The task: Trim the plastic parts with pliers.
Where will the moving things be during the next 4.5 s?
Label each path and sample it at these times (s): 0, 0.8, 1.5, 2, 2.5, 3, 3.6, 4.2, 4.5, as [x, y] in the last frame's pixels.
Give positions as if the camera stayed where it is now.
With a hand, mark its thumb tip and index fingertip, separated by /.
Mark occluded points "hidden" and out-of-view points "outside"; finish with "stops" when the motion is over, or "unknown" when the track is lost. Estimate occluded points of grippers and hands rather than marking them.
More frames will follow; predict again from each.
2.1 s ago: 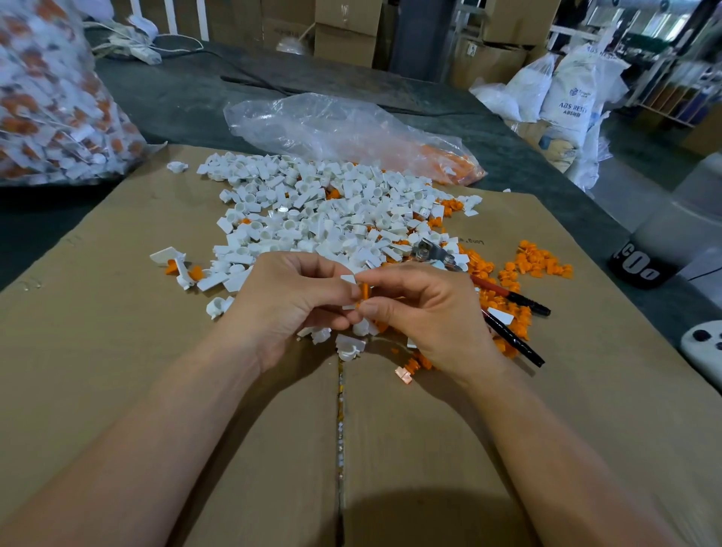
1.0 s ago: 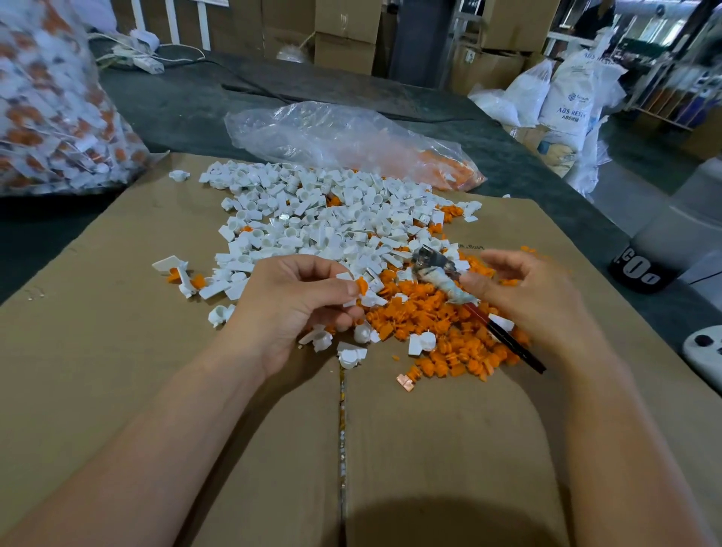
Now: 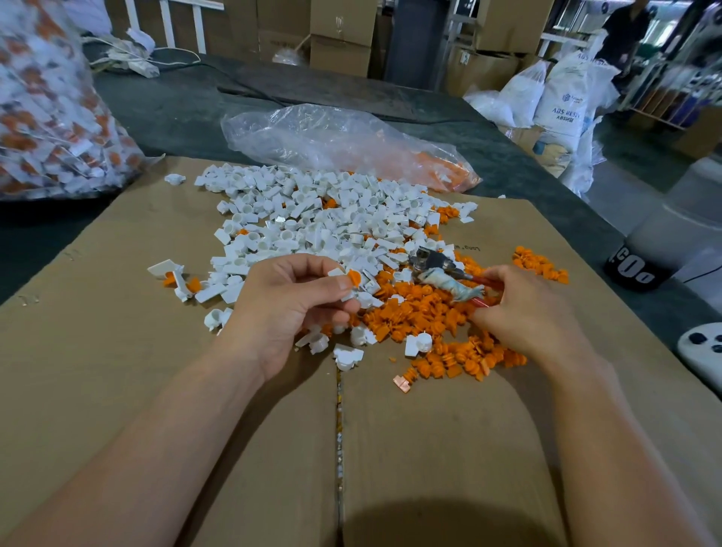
pliers with red and black handles: [460, 289] [412, 276] [410, 283] [402, 281] [394, 281] [392, 283] [389, 286] [442, 261] [469, 267]
white plastic clip with orange insert: [347, 279] [334, 258] [333, 261] [330, 251] [326, 253] [324, 256] [322, 260] [272, 236] [194, 241]
left hand: [352, 285]/[346, 277] [340, 262]/[333, 260] [339, 267]/[333, 261] [341, 259]/[335, 256] [343, 259]/[336, 255] [334, 261]/[332, 257] [332, 265]/[329, 263] [272, 237]/[281, 222] [192, 245]/[205, 218]
right hand: [470, 304]/[476, 271] [414, 295]/[415, 253] [412, 302]/[415, 263] [403, 302]/[403, 265] [392, 308]/[405, 301] [396, 310]/[413, 314] [405, 312]/[421, 316] [422, 282]/[452, 257] [447, 286]/[483, 262]

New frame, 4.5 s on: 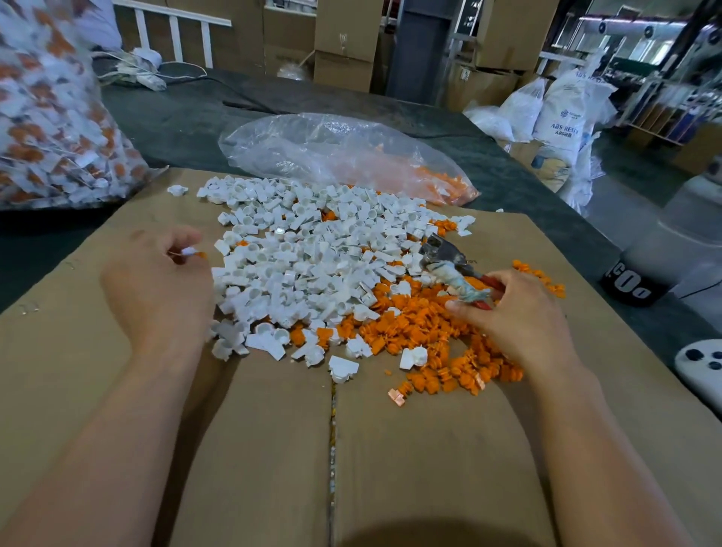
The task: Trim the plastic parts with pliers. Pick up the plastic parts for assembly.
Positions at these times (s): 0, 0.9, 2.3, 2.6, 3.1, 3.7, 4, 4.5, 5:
pliers with red and black handles: [463, 282] [455, 300] [470, 305] stops
white plastic clip with orange insert: [193, 253] [195, 282] stops
white plastic clip: hidden hidden [312, 283] [348, 288] [355, 295] [361, 302] [361, 303] [363, 314] [362, 303]
orange plastic insert: hidden hidden hidden hidden [385, 316] [369, 291] [370, 294] [372, 305] [372, 296]
left hand: [191, 256]/[204, 229] [330, 305]/[331, 288] [326, 273]/[342, 257] [336, 288]/[353, 268] [340, 295]/[358, 275] [354, 305]/[366, 290] [355, 305]/[367, 289] [363, 311]/[373, 300] [361, 297]/[366, 294]
right hand: [443, 299]/[479, 276] [429, 316]/[468, 286] [427, 277]/[434, 262] [366, 319]/[372, 303] [382, 300]/[380, 303] [370, 289]/[373, 280] [364, 294]/[373, 295] [365, 306]/[373, 308] [368, 294]/[379, 299]

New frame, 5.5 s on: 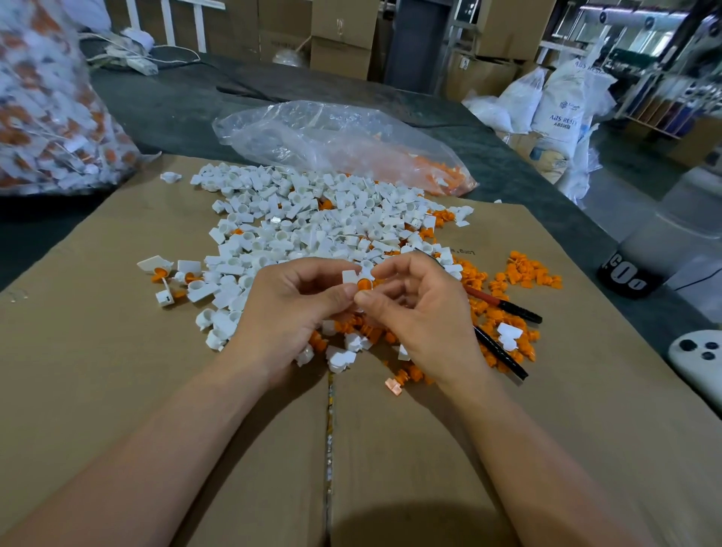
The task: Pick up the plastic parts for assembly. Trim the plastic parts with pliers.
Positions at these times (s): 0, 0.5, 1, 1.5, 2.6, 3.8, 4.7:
pliers with red and black handles: [467, 293] [467, 293] [467, 293] [467, 293] [467, 293] hidden [450, 291]
left hand: [358, 290]/[362, 269] [361, 292]/[359, 282] [359, 305]/[352, 298] [359, 307]/[353, 300] [360, 302]/[354, 299] [351, 300]/[348, 299] [357, 293]/[347, 286]
right hand: [348, 296]/[366, 273] [347, 305]/[353, 262] [353, 311]/[349, 276] [355, 311]/[352, 260] [359, 326]/[360, 279] [400, 283]/[397, 257] [450, 320]/[470, 281]

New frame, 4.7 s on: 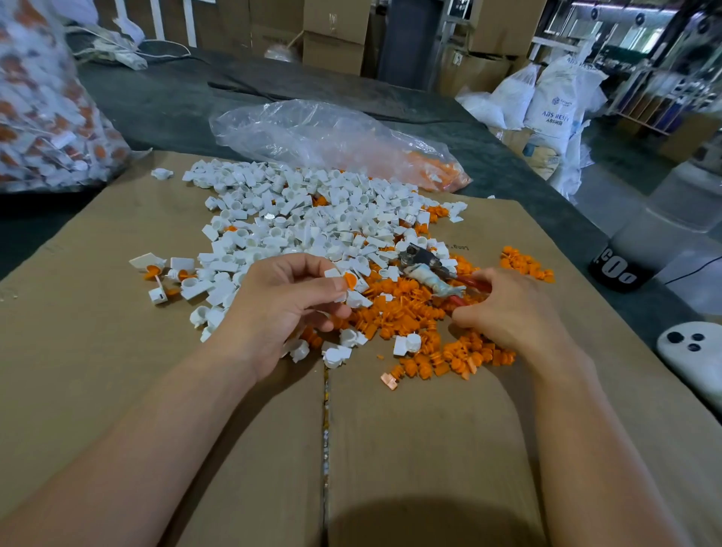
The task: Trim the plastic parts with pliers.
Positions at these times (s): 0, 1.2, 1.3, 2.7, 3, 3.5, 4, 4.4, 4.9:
pliers with red and black handles: [444, 286] [383, 278] [383, 278] [377, 290] [376, 287] [444, 264] [458, 273] [455, 279] [452, 284]
white plastic clip: [336, 276] [301, 246] [302, 246] [303, 255] [304, 253] [232, 229] [211, 243] [193, 254] [193, 254]
orange plastic insert: [349, 281] [315, 245] [316, 246] [315, 257] [316, 255] [245, 235] [214, 246] [188, 255] [188, 255]
left hand: [352, 289]/[342, 282] [319, 251]/[309, 248] [320, 251]/[310, 248] [315, 256]/[310, 259] [316, 253]/[309, 257] [233, 229]/[238, 203] [178, 257]/[188, 218] [300, 269]/[307, 256] [317, 288]/[335, 285]
right hand: [445, 316]/[464, 277] [397, 308]/[387, 253] [398, 311]/[384, 254] [398, 317]/[402, 315] [394, 316]/[394, 306] [429, 292]/[459, 250] [437, 295]/[472, 265] [430, 299]/[469, 277] [421, 301]/[468, 271]

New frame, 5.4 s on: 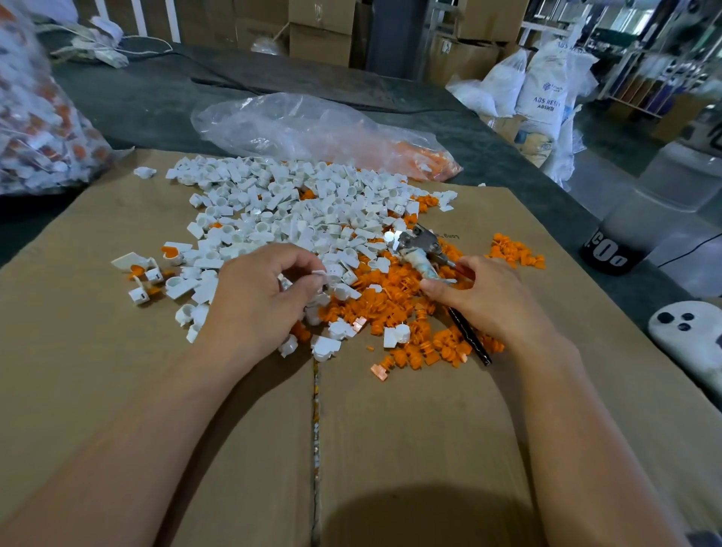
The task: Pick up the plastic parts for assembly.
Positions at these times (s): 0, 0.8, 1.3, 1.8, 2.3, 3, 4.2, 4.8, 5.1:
white plastic clip: [317, 279] [328, 276] [331, 279] [335, 280] [338, 285] [335, 284] stops
left hand: [320, 271]/[326, 276] [332, 286]/[336, 271] [335, 287]/[337, 274] [344, 293]/[350, 272] [340, 294]/[356, 268] [336, 294]/[351, 270] [342, 295]/[336, 290] [343, 295]/[336, 290] [346, 299]/[337, 292]
right hand: [416, 279]/[452, 252] [371, 300]/[363, 282] [370, 269]/[357, 243] [347, 288]/[346, 280] [344, 290]/[341, 275] [343, 297]/[337, 268] [340, 296]/[332, 261] [346, 298]/[334, 268] [338, 302]/[330, 265]

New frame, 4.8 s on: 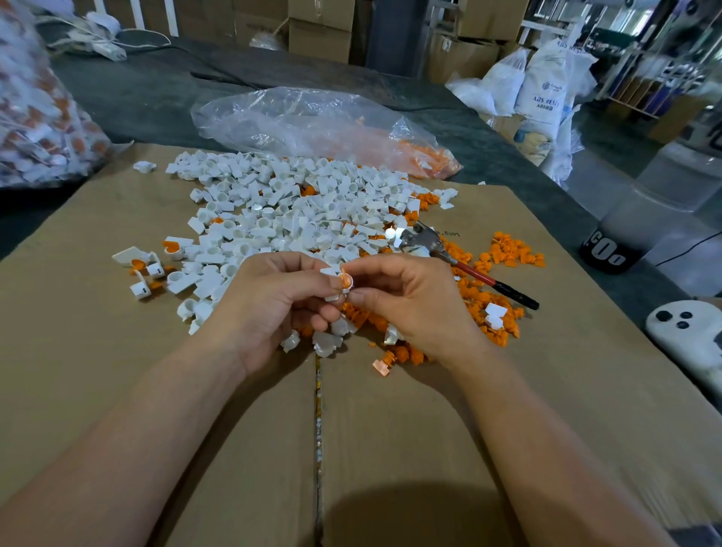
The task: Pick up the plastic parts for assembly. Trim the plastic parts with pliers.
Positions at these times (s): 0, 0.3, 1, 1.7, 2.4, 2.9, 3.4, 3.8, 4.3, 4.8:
pliers with red and black handles: [452, 265] [452, 265] [452, 265] [452, 265] [452, 265] [452, 265] [452, 265] [448, 272] [453, 243] [405, 250]
white plastic clip: [335, 279] [333, 278] [336, 277] [337, 277] [336, 280] [338, 279] [335, 274] [331, 272] [328, 266] [304, 243]
orange plastic insert: [346, 281] [347, 282] [350, 284] [351, 285] [350, 286] [352, 285] [349, 279] [345, 275] [342, 269] [320, 244]
left hand: [345, 290]/[338, 286] [349, 295]/[339, 288] [351, 293]/[342, 285] [352, 294]/[343, 285] [348, 293]/[344, 288] [349, 295]/[343, 288] [347, 288]/[341, 281] [343, 284]/[338, 278] [341, 279]/[332, 274] [323, 249]/[313, 244]
right hand: [348, 294]/[337, 263] [341, 298]/[333, 260] [343, 304]/[342, 265] [347, 301]/[341, 249] [346, 294]/[340, 254] [349, 289]/[346, 248] [415, 247]/[427, 219] [423, 306]/[461, 253] [462, 276]/[453, 241] [415, 281]/[404, 234]

